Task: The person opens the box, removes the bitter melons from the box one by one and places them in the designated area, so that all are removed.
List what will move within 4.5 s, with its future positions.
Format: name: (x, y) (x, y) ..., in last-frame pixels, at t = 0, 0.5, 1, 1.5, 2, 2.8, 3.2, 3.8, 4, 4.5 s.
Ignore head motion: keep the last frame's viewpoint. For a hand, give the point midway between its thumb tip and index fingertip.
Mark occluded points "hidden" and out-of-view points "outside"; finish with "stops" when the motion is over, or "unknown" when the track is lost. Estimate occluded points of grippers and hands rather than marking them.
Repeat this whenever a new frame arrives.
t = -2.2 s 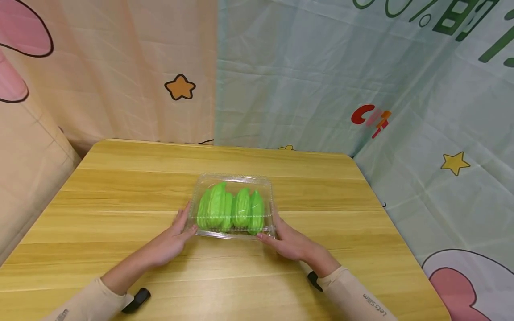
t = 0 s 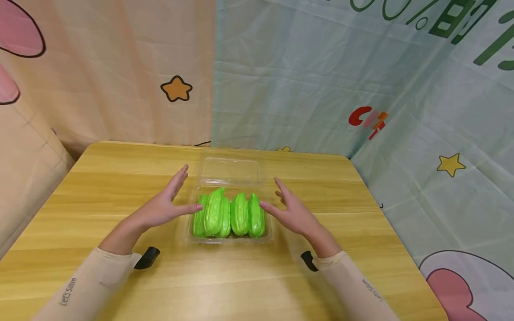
left hand: (190, 185) (192, 193) (193, 203) (194, 209) (195, 209) (195, 211) stops
right hand: (266, 189) (254, 185) (237, 188) (228, 193) (220, 199) (212, 206) stops

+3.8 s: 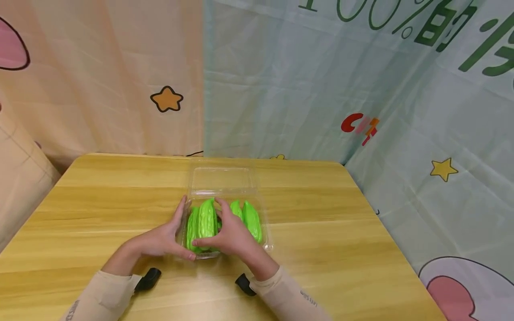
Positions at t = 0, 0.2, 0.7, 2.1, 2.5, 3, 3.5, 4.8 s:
green bitter melon: (206, 223) (207, 223) (209, 219) (234, 199) (247, 191) (266, 187) (282, 186) (309, 198)
right hand: (202, 219) (201, 218) (203, 216) (230, 197) (243, 190) (263, 185) (280, 186) (309, 197)

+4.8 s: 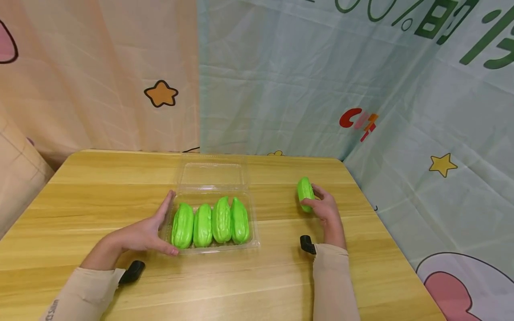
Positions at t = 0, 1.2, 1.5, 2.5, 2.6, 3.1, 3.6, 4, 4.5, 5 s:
right hand: (306, 193) (311, 195) (313, 194) (318, 187) (318, 184) (308, 173) (285, 173) (272, 178) (256, 185) (239, 195)

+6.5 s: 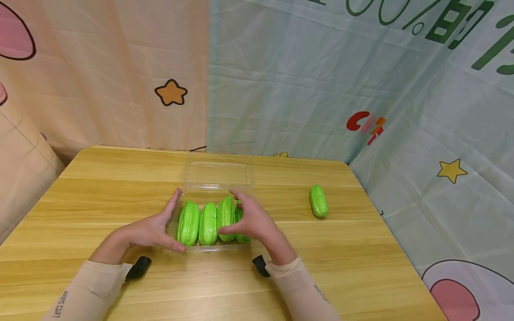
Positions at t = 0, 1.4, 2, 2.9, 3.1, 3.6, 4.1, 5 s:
green bitter melon: (227, 218) (227, 216) (229, 209) (248, 197) (257, 194) (273, 192) (286, 194) (303, 200)
right hand: (221, 211) (220, 214) (222, 208) (243, 196) (252, 193) (269, 190) (283, 192) (301, 199)

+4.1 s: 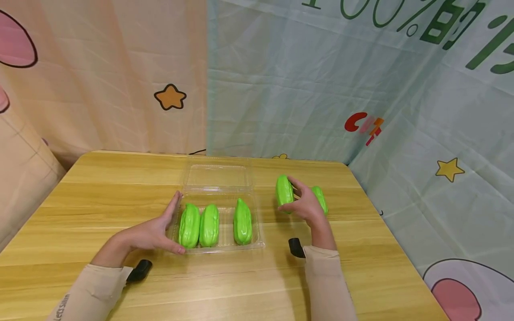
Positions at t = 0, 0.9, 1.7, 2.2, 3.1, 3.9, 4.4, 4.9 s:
green bitter melon: (284, 194) (302, 201) stops
right hand: (282, 193) (301, 201) (301, 199) (300, 191) (289, 178) (262, 191) (252, 196) (244, 202)

